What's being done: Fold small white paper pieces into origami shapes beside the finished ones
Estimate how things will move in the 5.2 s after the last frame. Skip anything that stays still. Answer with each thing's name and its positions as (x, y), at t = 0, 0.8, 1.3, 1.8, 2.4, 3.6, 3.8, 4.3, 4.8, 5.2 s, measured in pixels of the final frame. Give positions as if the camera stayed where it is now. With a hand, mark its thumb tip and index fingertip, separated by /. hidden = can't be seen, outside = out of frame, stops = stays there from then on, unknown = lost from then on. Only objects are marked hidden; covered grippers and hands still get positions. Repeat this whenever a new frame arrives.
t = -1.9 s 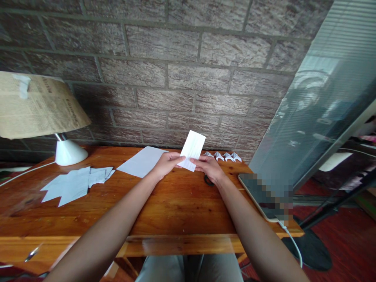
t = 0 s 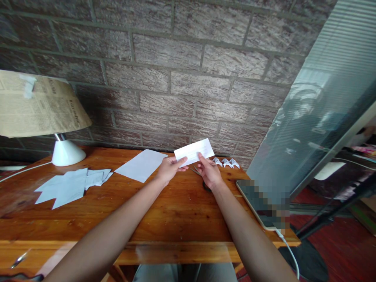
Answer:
small white folded paper: (194, 153) (190, 151) (195, 153) (193, 153) (188, 149) (179, 150) (177, 152) (175, 157) (180, 152) (186, 160)
left hand: (188, 158)/(187, 159) (184, 155)/(183, 155) (189, 161)/(189, 159) (190, 161)/(188, 160) (179, 152)/(179, 153) (164, 144)/(164, 145) (162, 144)/(163, 145) (164, 144)/(165, 148) (177, 153)/(176, 154) (182, 159)/(182, 160)
right hand: (199, 154)/(200, 158) (205, 152)/(205, 153) (190, 159)/(189, 163) (208, 152)/(211, 154) (204, 154)/(203, 154) (186, 163)/(187, 164) (184, 167)/(184, 168) (186, 164)/(185, 166) (189, 162)/(189, 163) (190, 163)/(190, 163)

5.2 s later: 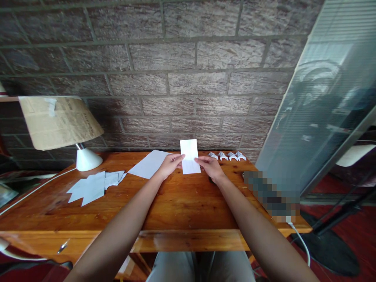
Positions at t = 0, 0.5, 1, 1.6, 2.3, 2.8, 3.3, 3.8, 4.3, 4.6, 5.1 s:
small white folded paper: (190, 157) (192, 158) (199, 153) (192, 160) (188, 165) (187, 169) (192, 159) (190, 162) stops
left hand: (185, 156)/(187, 157) (189, 163)/(191, 161) (187, 166)/(188, 164) (185, 159)/(186, 156) (185, 155)/(185, 156) (187, 158)/(188, 158) (186, 156)/(184, 152) stops
right hand: (194, 159)/(194, 159) (196, 158)/(196, 158) (202, 153)/(203, 155) (194, 161)/(194, 158) (196, 160)/(191, 160) (191, 164)/(189, 160) (196, 156)/(196, 154) stops

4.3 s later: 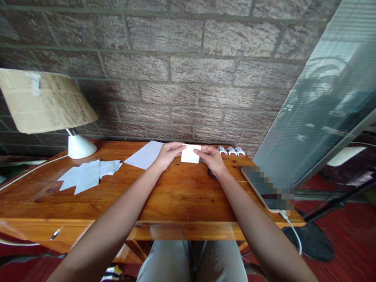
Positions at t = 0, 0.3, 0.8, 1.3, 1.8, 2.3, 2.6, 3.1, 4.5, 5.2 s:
small white folded paper: (190, 154) (191, 154) (190, 154) (191, 154) (187, 152) (187, 150) (186, 149) (191, 146) (186, 159) (190, 154)
right hand: (195, 151)/(194, 149) (196, 149)/(195, 147) (196, 149)/(195, 148) (199, 147)/(199, 147) (194, 151)/(193, 151) (192, 154)/(192, 155) (191, 155)/(192, 156) (196, 152)/(197, 152) (193, 154)/(192, 157) (196, 151)/(195, 152)

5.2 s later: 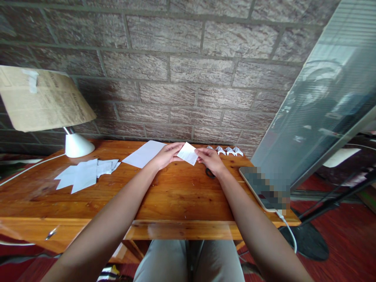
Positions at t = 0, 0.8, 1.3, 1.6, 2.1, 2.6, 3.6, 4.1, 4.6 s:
small white folded paper: (188, 154) (186, 157) (188, 156) (186, 160) (184, 162) (185, 162) (194, 163) (193, 168) (190, 163)
left hand: (183, 146)/(186, 145) (184, 148)/(188, 144) (184, 148)/(188, 143) (186, 149)/(186, 147) (188, 150)/(186, 153) (186, 153)/(187, 150) (189, 154)/(190, 153) (193, 158)/(194, 153) (189, 152)/(189, 150)
right hand: (194, 151)/(193, 152) (191, 153)/(190, 155) (192, 152)/(195, 150) (190, 154)/(190, 153) (187, 159)/(187, 157) (193, 154)/(190, 152) (194, 151)/(193, 149) (190, 156)/(193, 153) (191, 151)/(188, 151)

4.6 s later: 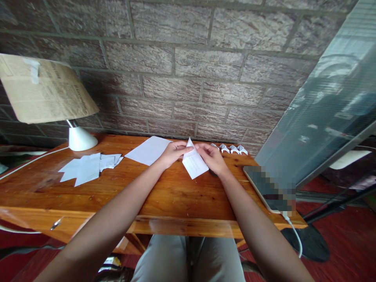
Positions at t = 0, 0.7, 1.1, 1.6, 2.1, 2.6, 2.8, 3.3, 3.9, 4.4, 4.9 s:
left hand: (193, 149)/(193, 147) (192, 147)/(192, 147) (191, 143)/(190, 141) (190, 141)/(190, 139) (188, 138)/(186, 137) (188, 137)/(188, 136) (190, 140)/(188, 137) (189, 140)/(188, 138) (188, 140)/(187, 138) stops
right hand: (195, 148)/(192, 148) (191, 155)/(192, 149) (191, 154)/(192, 149) (189, 152)/(188, 152) (187, 152)/(187, 153) (187, 153)/(187, 152) (190, 151)/(190, 150) (191, 151)/(190, 150) (192, 149)/(192, 150) (190, 152)/(189, 151) (190, 152)/(189, 152)

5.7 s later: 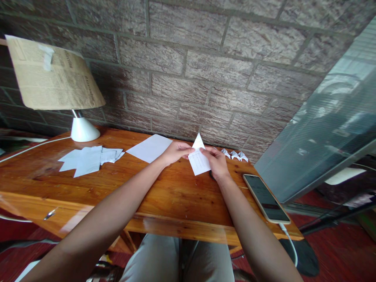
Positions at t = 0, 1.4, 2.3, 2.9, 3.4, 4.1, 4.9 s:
small white folded paper: (199, 156) (193, 153) (196, 156) (189, 145) (192, 143) (196, 144) (198, 144)
left hand: (196, 151)/(195, 151) (191, 145)/(190, 143) (195, 150)/(194, 155) (188, 140)/(187, 141) (191, 146)/(191, 144) (193, 147)/(193, 145) (196, 150)/(196, 145)
right hand: (201, 148)/(200, 148) (200, 150)/(200, 151) (200, 150)/(199, 149) (190, 165)/(191, 147) (195, 154)/(193, 156) (198, 151)/(200, 152) (202, 148)/(201, 149)

